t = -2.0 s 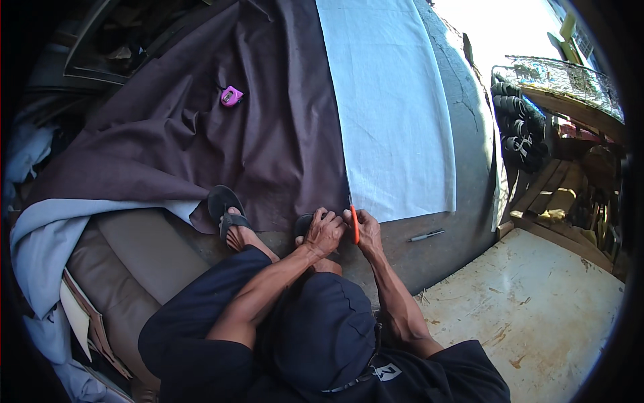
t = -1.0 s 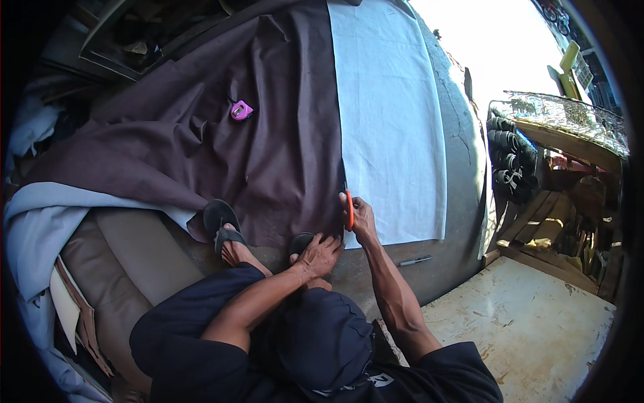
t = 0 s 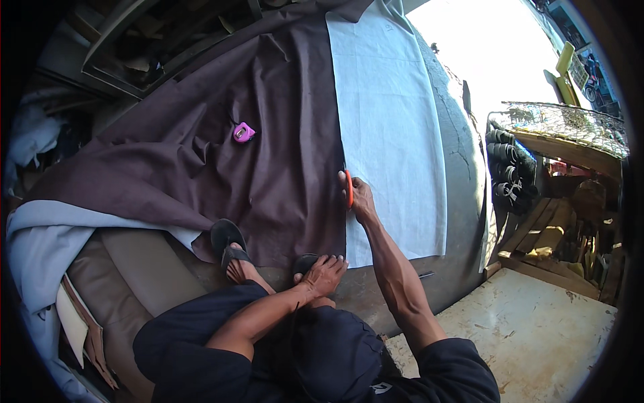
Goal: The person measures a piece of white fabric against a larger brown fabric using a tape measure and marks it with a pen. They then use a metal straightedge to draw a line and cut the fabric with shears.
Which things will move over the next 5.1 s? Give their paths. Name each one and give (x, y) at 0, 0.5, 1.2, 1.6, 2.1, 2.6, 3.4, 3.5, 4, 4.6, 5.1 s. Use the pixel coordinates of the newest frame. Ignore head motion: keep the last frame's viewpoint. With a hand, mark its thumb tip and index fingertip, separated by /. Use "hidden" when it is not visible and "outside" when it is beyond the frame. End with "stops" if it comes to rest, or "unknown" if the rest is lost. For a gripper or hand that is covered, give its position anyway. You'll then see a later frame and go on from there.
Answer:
orange-handled shears: (348, 179) (347, 153) (343, 128) (347, 118) (344, 97) (344, 88) (349, 95) (373, 121) (452, 101) (444, 79) (439, 77)
large brown fabric: (249, 153) (247, 154) (247, 155) (250, 157) (246, 157) (252, 153) (243, 129) stops
left hand: (336, 277)/(347, 261) (336, 278)/(346, 261) (336, 279)/(348, 263) (338, 280)/(348, 265) (338, 280)/(347, 266) (340, 284)/(349, 268) (334, 254)/(334, 251) (332, 216)/(330, 219) (397, 105)/(399, 93) (411, 104)/(414, 89) (412, 106)/(418, 91)
right hand: (339, 170)/(341, 187) (339, 146)/(338, 164) (337, 121)/(339, 139) (339, 109)/(340, 127) (337, 87)/(336, 107) (335, 74)/(336, 95) (346, 95)/(348, 113) (369, 116)/(373, 133) (448, 98)/(457, 111) (449, 78)/(451, 81) (444, 76)/(445, 81)

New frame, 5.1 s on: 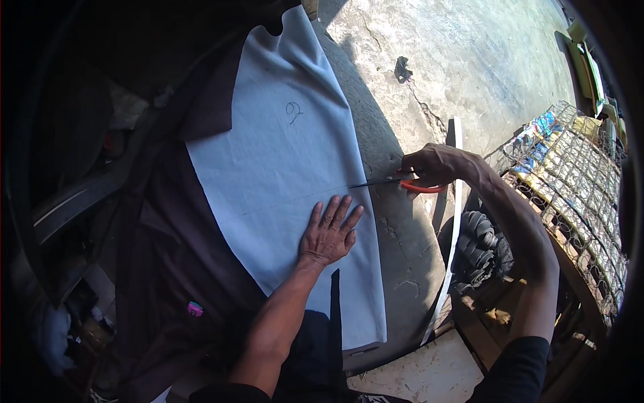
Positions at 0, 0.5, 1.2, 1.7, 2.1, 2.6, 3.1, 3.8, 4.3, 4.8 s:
orange-handled shears: (399, 181) (401, 182) (386, 187) (369, 190) (355, 194) (342, 193) (329, 195) (307, 202) (293, 207) (270, 216)
right hand: (406, 188)/(410, 177) (408, 187)/(412, 175) (398, 197)/(401, 181) (382, 193)/(377, 180) (366, 198)/(358, 184) (354, 201)/(355, 186) (340, 204)/(337, 188) (319, 209)/(315, 193) (302, 218)/(314, 199) (279, 231)/(292, 206)

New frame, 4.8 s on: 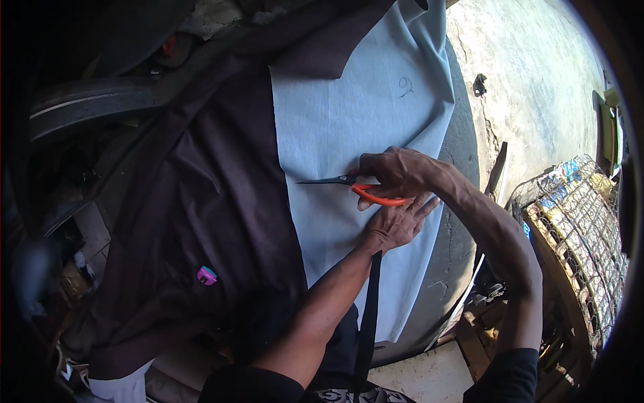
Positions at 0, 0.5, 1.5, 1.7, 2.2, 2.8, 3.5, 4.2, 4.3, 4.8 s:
orange-handled shears: (350, 182) (342, 180) (363, 201) (357, 221) (302, 227) (311, 233) (338, 317) (351, 356) stops
large brown fabric: (212, 225) (212, 225) (212, 225) (212, 225) (212, 225) (212, 225) (212, 225) (236, 259) (255, 259) (291, 280)
folded white-backed fabric piece: (384, 262) (384, 262) (384, 262) (384, 262) (384, 262) (384, 262) (384, 262) (408, 280) (433, 297) (428, 319)
left hand: (423, 218)/(438, 198) (424, 218)/(435, 198) (366, 225)/(379, 208) (289, 218)/(284, 193) (250, 218)/(243, 192) (257, 220)/(251, 193) (251, 210)/(241, 185) (327, 259)/(321, 234) (345, 253)/(337, 222) (330, 311)/(339, 295)
right hand: (364, 200)/(373, 179) (351, 205)/(360, 176) (364, 217)/(385, 194) (348, 239)/(370, 229) (287, 237)/(301, 238) (299, 244)/(314, 239) (374, 349)/(381, 346) (448, 338)/(448, 336) (447, 348)/(448, 347) (390, 324)/(406, 311)

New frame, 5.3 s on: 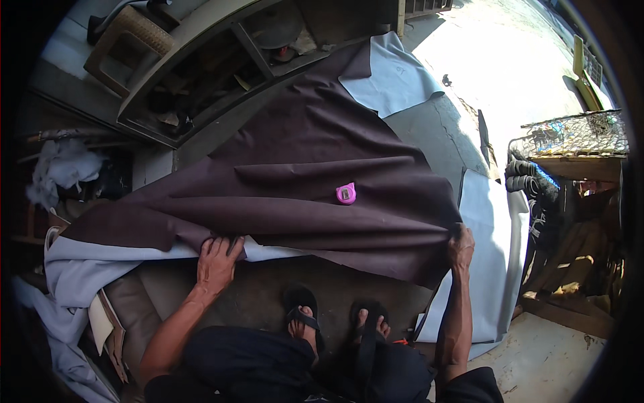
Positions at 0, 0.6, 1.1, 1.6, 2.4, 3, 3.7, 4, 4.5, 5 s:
large brown fabric: (302, 186) (296, 225) (323, 209) (297, 219) (320, 126) (305, 208) (323, 106) (312, 167) (324, 203) (324, 184)
pink tape measure: (346, 193) (369, 212) hidden hidden hidden hidden hidden hidden hidden hidden
left hand: (235, 267)/(242, 246) (334, 357)/(338, 355) (180, 247)/(187, 240) (146, 271)/(151, 250) (157, 284)/(151, 265) (107, 144)/(113, 140) (133, 263)/(135, 245) (168, 295)/(171, 285) (243, 184)/(243, 178) (294, 110)/(282, 104)
right hand: (452, 234)/(451, 229) (365, 222)/(371, 209) (397, 318)/(396, 281) (579, 175)/(580, 172) (516, 251)/(514, 248) (535, 150)/(537, 154) (507, 216)/(501, 190) (448, 254)/(441, 249) (421, 274)/(419, 256) (390, 305)/(373, 279)

